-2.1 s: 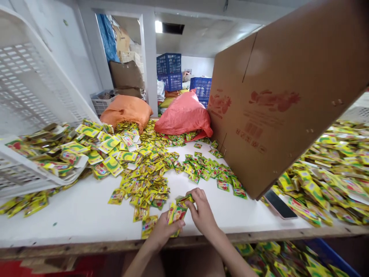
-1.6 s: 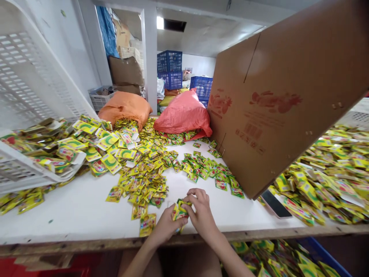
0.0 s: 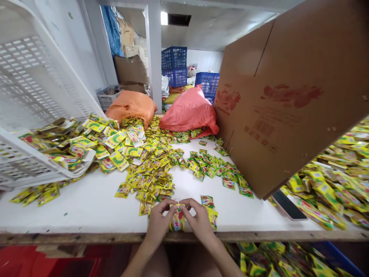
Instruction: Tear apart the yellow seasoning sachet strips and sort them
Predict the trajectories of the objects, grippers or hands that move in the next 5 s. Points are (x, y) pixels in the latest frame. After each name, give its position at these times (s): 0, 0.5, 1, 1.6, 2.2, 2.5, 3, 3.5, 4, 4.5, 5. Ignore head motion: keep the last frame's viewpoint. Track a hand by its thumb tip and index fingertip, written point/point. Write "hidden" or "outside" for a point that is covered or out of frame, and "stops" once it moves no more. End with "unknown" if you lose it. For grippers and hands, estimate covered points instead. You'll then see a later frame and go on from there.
small yellow-green carton: hidden hidden hidden (124, 175) (188, 215) (190, 215) (188, 217) (190, 217) (188, 213) stops
pair of yellow and green sachets: (210, 213) (210, 213) (210, 213) (209, 213) (204, 209) (207, 203) (196, 197) (193, 200) hidden hidden hidden
left hand: (176, 206)/(179, 204) (175, 213)/(177, 207) (121, 162)/(127, 157) (132, 175)/(126, 167) (200, 216)/(198, 206) (199, 207)/(200, 201) (202, 219)/(201, 213) (199, 215)/(198, 207) (196, 214)/(194, 205) (197, 218)/(196, 207) (194, 216)/(193, 206)
right hand: (182, 206)/(179, 205) (186, 212)/(181, 210) (248, 236)/(246, 233) (214, 217)/(214, 217) (203, 207)/(208, 206) (206, 200)/(206, 196) (191, 192)/(195, 196) (196, 201)/(193, 194) (189, 197)/(190, 197) (195, 203)/(195, 200) (191, 205)/(189, 202)

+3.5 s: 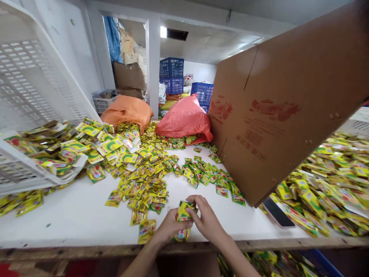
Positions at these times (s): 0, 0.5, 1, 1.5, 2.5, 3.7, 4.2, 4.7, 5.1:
small yellow-green carton: (183, 225) (181, 222) (184, 221) (182, 222) (178, 228) (176, 228) hidden hidden hidden
small yellow-green carton: (96, 173) (96, 173) (96, 173) (96, 173) (96, 173) (96, 173) (92, 171) (100, 182) (106, 201)
yellow seasoning sachet: (147, 231) (147, 231) (147, 231) (147, 231) (147, 231) (147, 231) (147, 231) (146, 232) (160, 222)
left hand: (193, 224)/(192, 215) (189, 222)/(187, 213) (191, 226)/(189, 214) (188, 224)/(186, 214) (178, 218)/(180, 217) (179, 222)/(184, 220) (102, 173)/(96, 169) (104, 187)/(99, 187) (114, 203)/(113, 196)
right hand: (189, 208)/(187, 201) (183, 205)/(184, 204) (188, 210)/(188, 207) (185, 213)/(182, 210) (183, 220)/(179, 215) (184, 220)/(181, 220) unknown

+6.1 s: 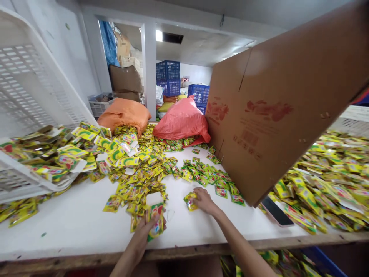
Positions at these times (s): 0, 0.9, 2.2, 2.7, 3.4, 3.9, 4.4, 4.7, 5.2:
small yellow-green carton: (155, 217) (172, 227) (191, 225) (191, 226) (185, 229) (184, 230) (183, 229) (181, 224) (178, 220)
yellow seasoning sachet: (191, 201) (181, 205) hidden hidden hidden hidden hidden hidden hidden
left hand: (159, 213)/(163, 213) (183, 228)/(180, 226) (183, 226)/(181, 225) (185, 227)/(183, 219) (179, 224)/(179, 221) (178, 224)/(181, 221) (179, 216)/(182, 217) (180, 208)/(181, 212) (177, 215)/(179, 209)
right hand: (192, 199)/(193, 197) (184, 205)/(178, 199) (179, 211)/(181, 209) (183, 214)/(184, 218) (186, 221)/(183, 222) (186, 226)/(182, 220) (186, 218)/(183, 218) (184, 210)/(183, 214) (183, 212)/(181, 212)

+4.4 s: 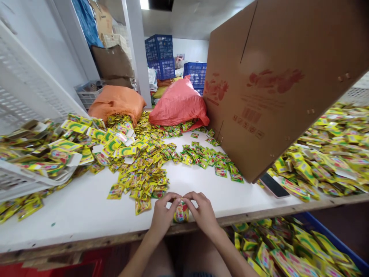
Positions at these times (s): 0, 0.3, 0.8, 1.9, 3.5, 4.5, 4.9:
small yellow-green carton: hidden hidden hidden hidden hidden (166, 210) (176, 210)
pair of yellow and green sachets: hidden hidden hidden hidden hidden (182, 213) (184, 203)
left hand: (179, 199)/(182, 199) (180, 192)/(182, 195) (177, 197)/(179, 193) (177, 203)/(176, 196) (130, 158)/(129, 146) (163, 209)/(165, 203) (176, 212)/(175, 211)
right hand: (186, 199)/(183, 200) (184, 193)/(183, 197) (183, 194)/(182, 195) (184, 200)/(183, 195) (187, 211)/(185, 208) (175, 197)/(177, 201) (177, 200)/(178, 194)

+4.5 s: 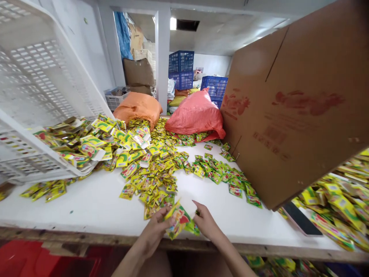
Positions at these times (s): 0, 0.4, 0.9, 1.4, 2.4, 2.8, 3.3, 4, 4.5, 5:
small yellow-green carton: (178, 220) (188, 222) (189, 234) (185, 231) (186, 219) (186, 218) (184, 222) (181, 224) stops
pair of yellow and green sachets: (193, 227) (196, 217) (199, 205) (189, 216) (189, 200) (190, 202) (184, 208) hidden hidden hidden
left hand: (176, 219)/(177, 213) (188, 225)/(186, 224) (200, 238)/(197, 226) (197, 237)/(195, 237) (197, 217)/(194, 217) (195, 220)/(193, 219) (195, 220)/(194, 216) (180, 216)/(173, 200) (179, 215)/(180, 204) (180, 212)/(183, 211)
right hand: (187, 209)/(188, 213) (190, 212)/(191, 206) (197, 202)/(198, 205) (188, 207)/(192, 213) (197, 203)/(195, 202) (199, 200)/(197, 204) (188, 205)/(187, 207) (190, 213)/(190, 207) (191, 211)/(188, 203) (187, 213)/(184, 213)

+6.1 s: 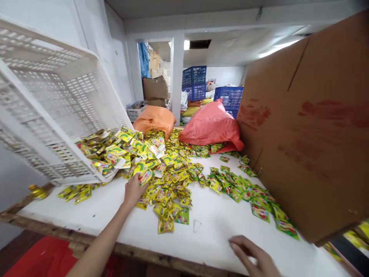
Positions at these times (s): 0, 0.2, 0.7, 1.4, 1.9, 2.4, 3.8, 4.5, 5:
small yellow-green carton: (145, 178) (164, 204) (162, 225) (154, 233) (175, 232) (175, 235) (196, 245) (197, 239) hidden
pair of green and yellow sachets: hidden hidden hidden (187, 214) (189, 225) (190, 243) (199, 221) hidden hidden
left hand: (148, 182)/(143, 174) (159, 212)/(162, 196) (161, 232)/(149, 200) (158, 220)/(158, 212) (188, 218)/(189, 212) (186, 228)/(188, 227) (209, 242)/(210, 237) (206, 238)/(201, 228) unknown
right hand: (234, 251)/(232, 247) (189, 219)/(188, 213) (171, 225)/(168, 227) (187, 209)/(190, 199) (195, 223)/(196, 226) (193, 234)/(192, 232) (208, 224)/(200, 214) (203, 236)/(201, 231) unknown

